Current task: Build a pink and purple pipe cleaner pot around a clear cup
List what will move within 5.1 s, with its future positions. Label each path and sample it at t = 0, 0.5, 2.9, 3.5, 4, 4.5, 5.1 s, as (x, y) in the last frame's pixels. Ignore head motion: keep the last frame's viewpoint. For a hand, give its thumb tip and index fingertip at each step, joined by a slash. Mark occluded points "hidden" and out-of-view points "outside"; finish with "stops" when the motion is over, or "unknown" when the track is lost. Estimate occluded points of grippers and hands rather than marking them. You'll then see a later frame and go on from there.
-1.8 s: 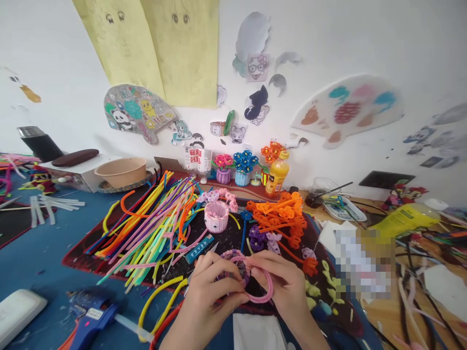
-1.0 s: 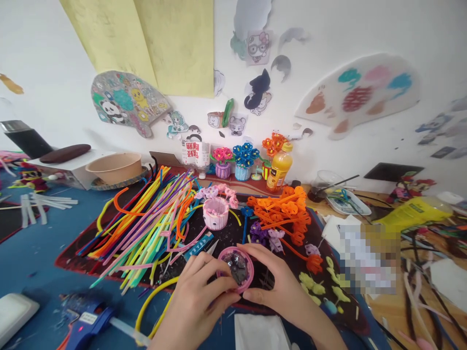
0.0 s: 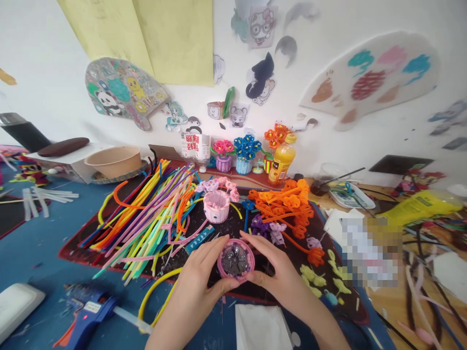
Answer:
pink and purple pipe cleaner pot: (236, 262) (235, 260) (233, 275) (233, 275) (216, 292) (209, 301) (209, 303)
pink pipe cleaner ring: (236, 261) (235, 260) (254, 249) hidden hidden hidden hidden
blue hot glue gun: (91, 307) (91, 307) outside outside (134, 341) (146, 341) (147, 339)
left hand: (237, 280)/(231, 241) (235, 275)/(233, 239) outside outside outside outside outside
right hand: (244, 277)/(239, 235) (244, 267)/(236, 235) (266, 263)/(260, 262) (238, 280)/(256, 232) (221, 300)/(216, 264) (213, 303)/(203, 281) (212, 303)/(205, 278)

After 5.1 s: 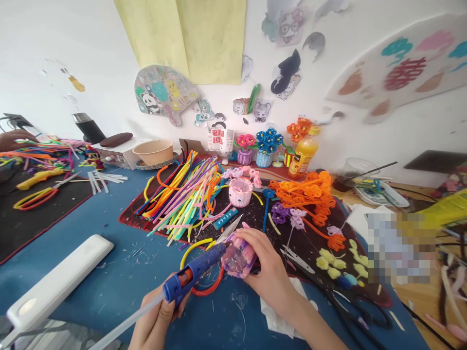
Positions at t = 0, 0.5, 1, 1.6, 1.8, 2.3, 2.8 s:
pink and purple pipe cleaner pot: (238, 257) (238, 256) (239, 255) (242, 253) (242, 252) (245, 251) (247, 247)
right hand: (239, 261)/(234, 238) (239, 261)/(235, 239) (241, 260)/(236, 238) (246, 258)/(240, 236) (245, 257)/(241, 235) (247, 257)/(244, 233) (249, 255)/(248, 231)

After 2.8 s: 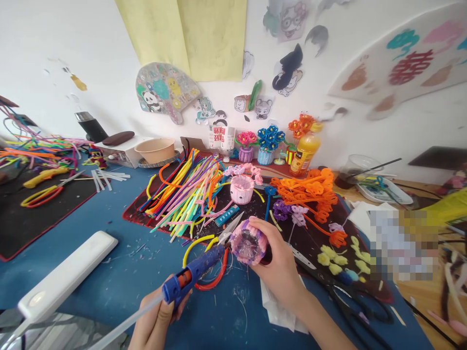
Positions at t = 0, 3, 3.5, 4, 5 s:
pink and purple pipe cleaner pot: (249, 243) (249, 242) (247, 243) (244, 245) (240, 247)
blue hot glue gun: (192, 274) hidden hidden (210, 289) (209, 285)

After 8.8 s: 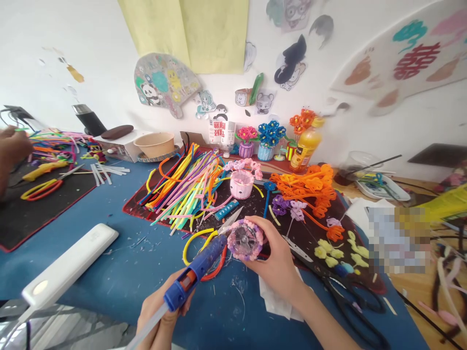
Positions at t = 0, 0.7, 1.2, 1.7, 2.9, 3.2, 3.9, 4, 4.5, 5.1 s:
pink and purple pipe cleaner pot: (245, 240) (246, 238) (243, 233) (258, 229) stops
pink pipe cleaner ring: hidden hidden hidden (261, 231) (272, 210) (266, 220) (262, 224) stops
blue hot glue gun: hidden hidden (163, 257) (154, 246) stops
right hand: (244, 251)/(246, 223) (243, 249)/(247, 221) (243, 248)/(251, 216) (280, 235)/(276, 233) (288, 205)/(291, 213) (279, 215)/(285, 225) (279, 216)/(293, 229) (280, 222)/(286, 222) (270, 235)/(263, 212) (275, 232)/(269, 217)

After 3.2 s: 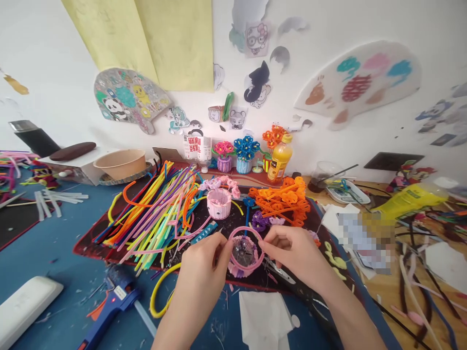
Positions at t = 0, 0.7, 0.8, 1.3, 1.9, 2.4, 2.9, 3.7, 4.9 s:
left hand: (230, 241)/(228, 262) (224, 240)/(215, 261) (223, 239)/(215, 254) (239, 263)/(237, 231) (232, 261)/(231, 227) (229, 260)/(229, 228) (227, 262)/(230, 229) (232, 265)/(233, 229) (238, 264)/(244, 228)
right hand: (258, 243)/(265, 254) (259, 242)/(274, 255) (260, 249)/(266, 248) (252, 265)/(243, 238) (257, 259)/(250, 242) (259, 255)/(254, 249) (261, 257)/(256, 250) (259, 267)/(257, 245) (248, 274)/(234, 242)

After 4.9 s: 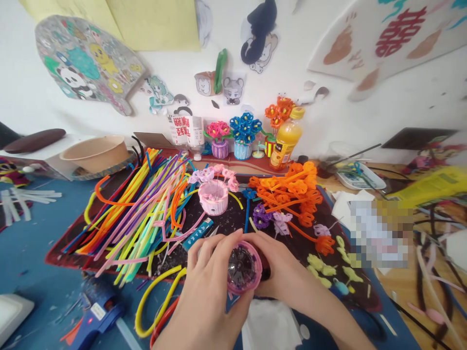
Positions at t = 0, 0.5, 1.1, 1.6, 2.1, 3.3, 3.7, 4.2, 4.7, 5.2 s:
pink and purple pipe cleaner pot: (243, 267) (243, 266) (245, 252) (247, 252) (248, 253) (249, 252) (248, 253) stops
pink pipe cleaner ring: (242, 266) (241, 265) (233, 247) (226, 249) (226, 250) (228, 248) (226, 250) stops
left hand: (237, 277)/(243, 236) (239, 280)/(249, 257) (214, 271)/(228, 267) (211, 260)/(220, 260) (214, 258)/(224, 259) (215, 261)/(225, 262) (212, 258)/(223, 258) (213, 260)/(225, 261) (199, 264)/(213, 262) (198, 258)/(205, 270)
right hand: (249, 285)/(231, 248) (247, 284)/(236, 254) (249, 279)/(248, 241) (249, 268)/(250, 235) stops

